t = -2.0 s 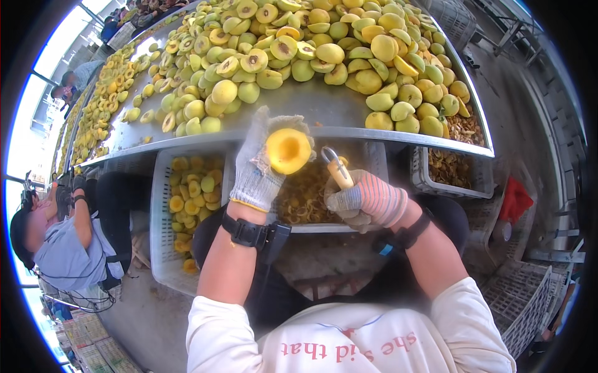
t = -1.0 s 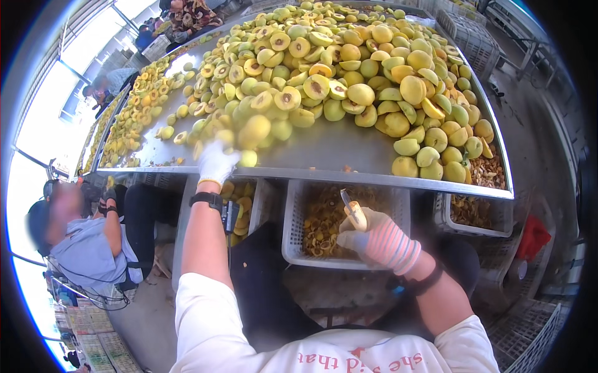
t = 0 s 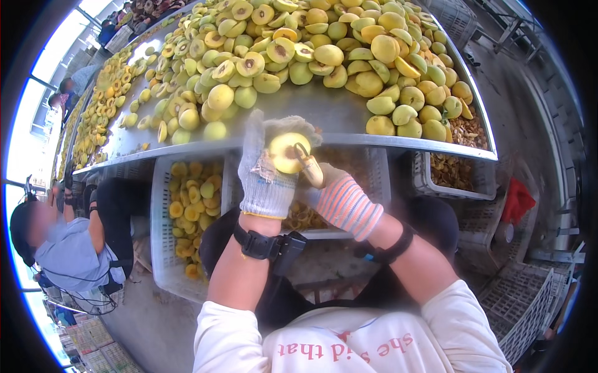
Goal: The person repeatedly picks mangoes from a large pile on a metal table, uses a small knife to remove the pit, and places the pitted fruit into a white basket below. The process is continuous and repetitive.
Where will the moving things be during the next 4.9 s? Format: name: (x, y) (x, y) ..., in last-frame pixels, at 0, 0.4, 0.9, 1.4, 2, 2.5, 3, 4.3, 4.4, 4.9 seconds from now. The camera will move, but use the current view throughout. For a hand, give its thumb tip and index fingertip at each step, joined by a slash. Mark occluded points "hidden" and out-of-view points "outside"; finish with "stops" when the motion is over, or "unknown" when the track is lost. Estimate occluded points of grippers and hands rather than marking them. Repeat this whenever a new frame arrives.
wooden-handled pitting knife: (309, 165) (304, 171) (312, 167) (307, 170) (304, 173) (306, 177) (303, 180) (298, 197) (297, 197) (330, 185)
yellow-green fruit half: (289, 152) (284, 157) (292, 153) (292, 155) (288, 156) (294, 156) (292, 158) (305, 179) (301, 178) (284, 158)
left hand: (283, 140)/(270, 111) (280, 140)/(272, 116) (259, 120)/(299, 123) (258, 125)/(293, 127) (265, 144)/(268, 120) (272, 132)/(293, 131) (277, 141)/(283, 128) (306, 144)/(310, 148) (295, 140)/(304, 145) (255, 125)/(293, 131)
right hand: (293, 192)/(300, 182) (294, 200)/(296, 188) (306, 183)/(312, 166) (302, 189)/(305, 173) (297, 195)/(295, 187) (290, 204)/(290, 192) (291, 213)/(296, 208) (285, 226)/(292, 225) (283, 229)/(293, 228) (323, 228)/(326, 222)

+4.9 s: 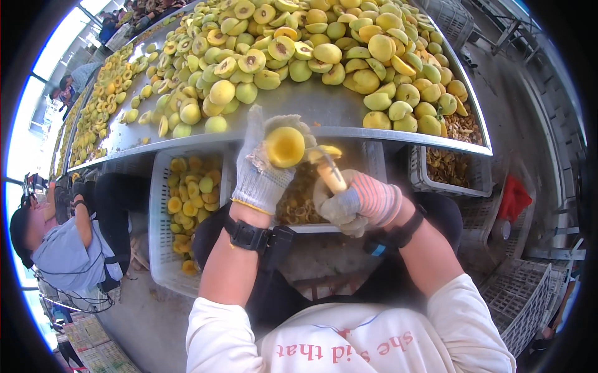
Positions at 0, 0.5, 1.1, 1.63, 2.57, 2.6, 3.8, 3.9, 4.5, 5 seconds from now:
wooden-handled pitting knife: (330, 173) (356, 206) (314, 160) (305, 151) (305, 174) (305, 172) (337, 178) (330, 176) (321, 149) (312, 152)
yellow-green fruit half: (216, 126) (216, 126) (209, 113) (286, 134) (304, 152) (304, 152) (191, 174) hidden hidden hidden
yellow fruit half: hidden hidden hidden (260, 119) (260, 119) (260, 119) (260, 119) (260, 119) (289, 134) (288, 142)
left hand: (258, 115)/(295, 122) (178, 136)/(170, 141) (208, 105)/(210, 102) (266, 115)/(295, 110) (294, 110)/(317, 136) (290, 108)/(316, 134) (185, 133)/(182, 134) (201, 124)/(188, 126) (284, 118)/(291, 103) (270, 111)/(294, 110)
right hand: (322, 213)/(325, 209) (373, 220)/(371, 213) (316, 181)/(320, 161) (298, 174)/(306, 160) (295, 208)/(306, 209) (296, 207)/(307, 208) (336, 201)/(347, 188) (328, 199)/(339, 186) (302, 172)/(313, 160) (294, 178)/(305, 166)

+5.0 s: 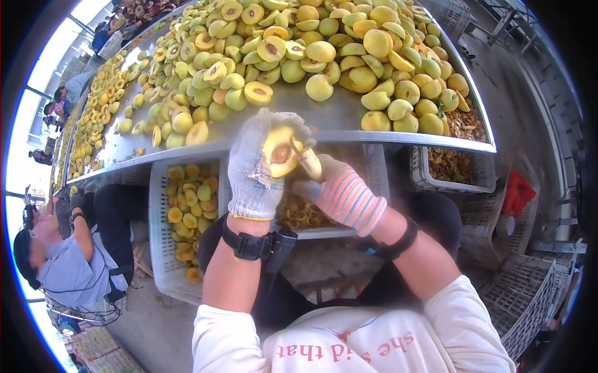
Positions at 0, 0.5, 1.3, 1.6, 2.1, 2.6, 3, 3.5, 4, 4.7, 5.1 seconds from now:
wooden-handled pitting knife: (307, 159) (301, 168) (306, 184) (306, 186) (329, 190) (328, 177) (351, 149) (337, 133) (314, 157) (312, 175) (311, 182)
yellow fruit half: (281, 152) (285, 152) (300, 160) (307, 158) (285, 160) hidden hidden hidden hidden hidden hidden
yellow fruit half: (259, 92) (259, 92) (259, 92) (259, 92) (259, 92) (261, 91) (287, 100) (300, 154) (288, 148) (297, 154) (309, 157)
left hand: (260, 121)/(286, 117) (266, 126)/(276, 120) (289, 125)/(306, 140) (300, 123)/(316, 140) (248, 120)/(291, 133) (273, 101)/(254, 87) (283, 120)/(283, 101) (304, 153)/(294, 118) (270, 127)/(290, 121) (280, 121)/(305, 123) (303, 121)/(313, 136)
right hand: (291, 188)/(301, 174) (290, 203)/(292, 189) (292, 214)/(296, 207) (291, 220)/(299, 217) (330, 215)/(337, 204) (323, 202)/(336, 188) (331, 171)/(336, 166) (307, 164)/(320, 147) (304, 189)/(311, 167) (301, 213)/(308, 209) (296, 218)/(308, 215)

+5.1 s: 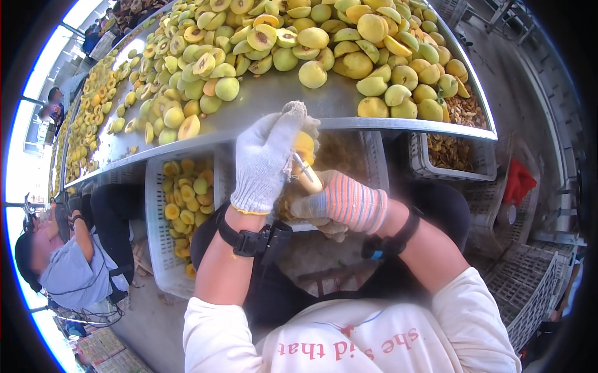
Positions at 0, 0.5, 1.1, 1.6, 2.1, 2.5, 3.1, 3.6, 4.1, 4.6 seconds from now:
wooden-handled pitting knife: (306, 174) (306, 180) (345, 159) (324, 165) (311, 148) (308, 147) (300, 159) (301, 164) (300, 170) (301, 170)
yellow fruit half: (303, 148) (312, 156) (185, 195) hidden hidden hidden hidden hidden hidden hidden
yellow-green fruit half: hidden hidden hidden hidden (243, 106) (290, 136) (287, 143) (283, 147) (295, 146) (299, 146)
left hand: (295, 109)/(307, 125) (296, 105)/(324, 124) (184, 156)/(181, 149) (253, 100)/(234, 86) (210, 88)/(249, 79) (266, 107)/(294, 108) (280, 137)/(276, 115) (268, 120)/(287, 118) (282, 111)/(298, 111) (277, 99)/(304, 123)
right hand: (291, 212)/(304, 209) (302, 219)/(312, 219) (336, 194)/(342, 182) (316, 195)/(324, 178) (299, 180)/(308, 162) (299, 173)/(310, 160) (297, 179)/(304, 169) (292, 191)/(293, 179) (291, 209)/(301, 209) (290, 206)/(296, 200)

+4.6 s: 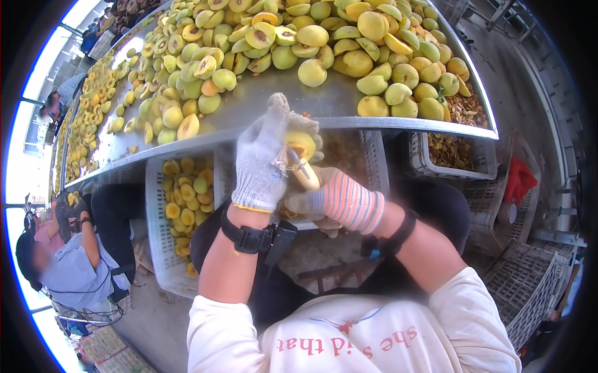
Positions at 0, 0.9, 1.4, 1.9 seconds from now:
wooden-handled pitting knife: (302, 170) (317, 173) (328, 168) (314, 126)
yellow-orange fruit half: (188, 128) (188, 128) (188, 128) (280, 129)
left hand: (278, 99)/(304, 122) (265, 106)/(302, 125) (179, 135)/(164, 135) (281, 148)/(269, 93)
right hand: (290, 206)/(297, 200) (330, 190)/(333, 179) (337, 182)/(344, 167) (294, 153)/(300, 144)

